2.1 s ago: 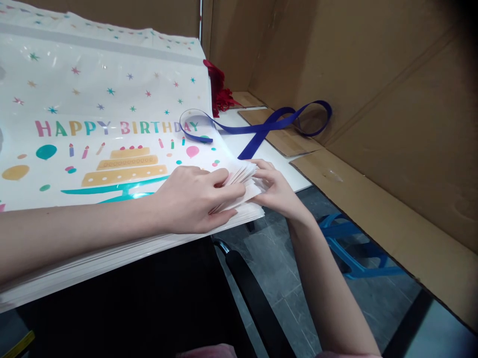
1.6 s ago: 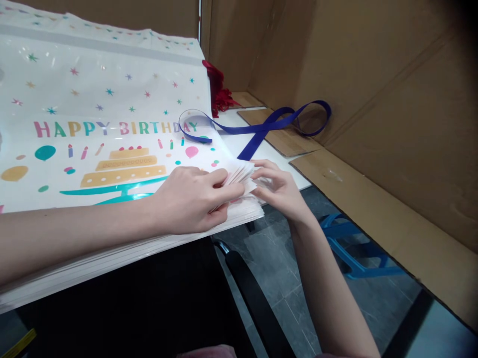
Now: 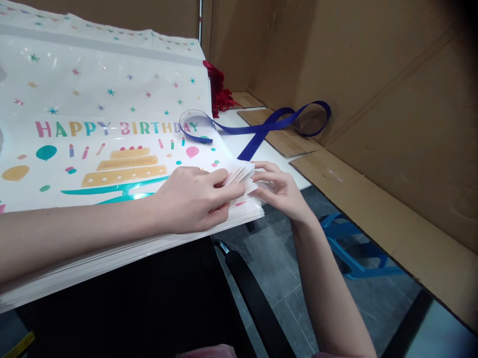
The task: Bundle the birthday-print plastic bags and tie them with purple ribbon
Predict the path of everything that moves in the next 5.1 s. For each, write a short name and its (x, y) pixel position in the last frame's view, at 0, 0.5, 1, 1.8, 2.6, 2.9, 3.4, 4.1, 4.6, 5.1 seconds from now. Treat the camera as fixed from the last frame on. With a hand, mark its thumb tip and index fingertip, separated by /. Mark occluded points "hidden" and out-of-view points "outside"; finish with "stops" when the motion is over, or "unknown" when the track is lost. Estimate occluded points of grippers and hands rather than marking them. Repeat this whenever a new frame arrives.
right hand: (248, 188)/(246, 184) (243, 193)/(238, 181) (241, 192)/(240, 182) (240, 197)/(241, 187) (240, 196)/(239, 182) (243, 194)/(239, 183) (245, 192)/(245, 185) (242, 195)/(241, 187) (240, 195)/(241, 185) (242, 187)/(240, 182)

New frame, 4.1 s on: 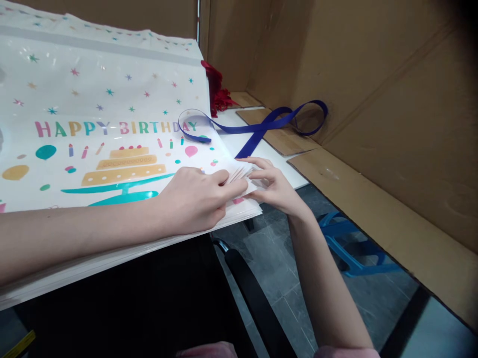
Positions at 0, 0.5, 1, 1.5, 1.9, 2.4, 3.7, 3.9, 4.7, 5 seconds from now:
left hand: (221, 199)/(231, 187) (220, 200)/(231, 188) (221, 200)/(232, 186) (220, 200)/(233, 186) (219, 199)/(231, 187) (220, 201)/(231, 187) (225, 201)/(232, 187) (228, 201)/(232, 187) (234, 214)/(235, 189) (232, 203)/(233, 191)
right hand: (240, 193)/(240, 186) (238, 193)/(239, 184) (240, 186)/(239, 180) (251, 192)/(251, 188) (240, 196)/(243, 190) (238, 195)/(241, 188) (245, 209)/(244, 192) (242, 205)/(243, 191) (242, 193)/(245, 188) (256, 189)/(255, 187)

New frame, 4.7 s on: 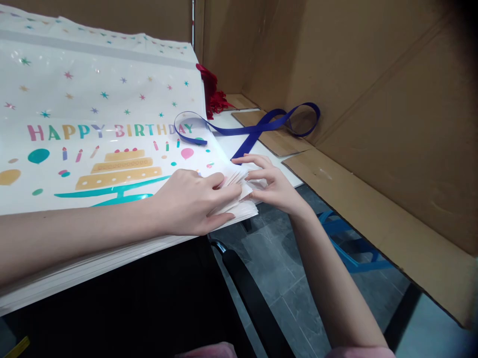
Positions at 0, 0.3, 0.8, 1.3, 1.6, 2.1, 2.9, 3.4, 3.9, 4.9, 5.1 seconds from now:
left hand: (230, 215)/(231, 191) (228, 204)/(229, 192) (228, 205)/(228, 193) (228, 205)/(228, 191) (228, 204)/(227, 192) (229, 211)/(229, 192) (227, 202)/(226, 192) (227, 201)/(228, 188) (225, 196)/(226, 186) (221, 199)/(223, 185) (221, 200)/(221, 185)
right hand: (238, 194)/(241, 189) (252, 190)/(250, 188) (241, 207)/(246, 198) (245, 194)/(247, 190) (242, 205)/(242, 193) (237, 194)/(242, 191) (239, 203)/(241, 188) (241, 188)/(241, 184) (243, 186)/(238, 193) (241, 206)/(234, 195) (238, 201)/(238, 186)

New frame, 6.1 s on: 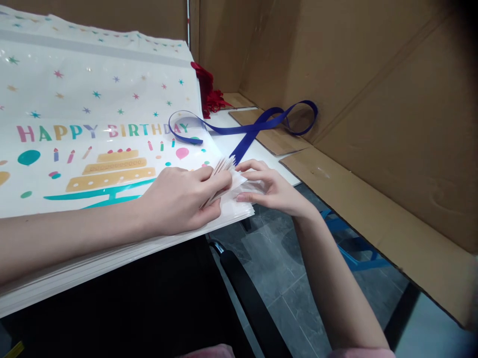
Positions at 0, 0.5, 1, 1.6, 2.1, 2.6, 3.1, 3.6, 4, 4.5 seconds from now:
right hand: (237, 198)/(231, 185) (230, 199)/(230, 187) (235, 188)/(231, 196) (234, 212)/(227, 197) (226, 204)/(231, 193) (233, 196)/(236, 180) (242, 196)/(240, 186) (233, 206)/(230, 193) (231, 197)/(235, 184) (240, 205)/(233, 191)

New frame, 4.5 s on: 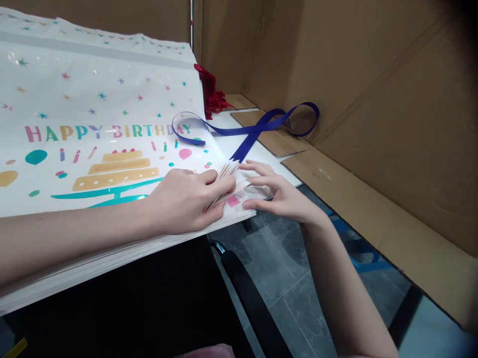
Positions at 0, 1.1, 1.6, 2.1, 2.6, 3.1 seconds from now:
left hand: (223, 202)/(222, 187) (225, 202)/(224, 188) (227, 215)/(225, 189) (223, 205)/(222, 191) (224, 209)/(223, 189) (219, 198)/(221, 185)
right hand: (242, 206)/(235, 192) (229, 202)/(239, 177) (249, 186)/(237, 188) (231, 211)/(229, 194) (236, 194)/(233, 189) (238, 193)/(232, 188)

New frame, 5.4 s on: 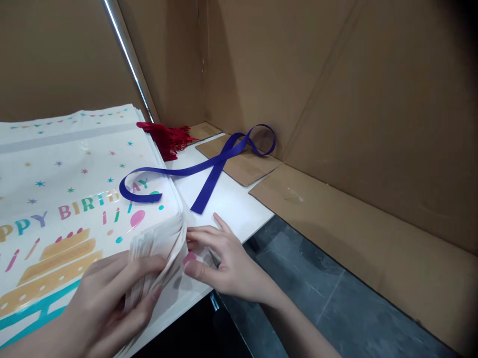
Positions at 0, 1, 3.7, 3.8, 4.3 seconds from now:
stack of birthday-print plastic bags: (54, 225) (7, 240) outside outside (12, 256)
left hand: (150, 284)/(163, 265) (172, 307)/(194, 269) outside/(103, 285) outside/(96, 288) outside/(107, 292)
right hand: (181, 270)/(176, 249) (182, 224)/(186, 210) unknown

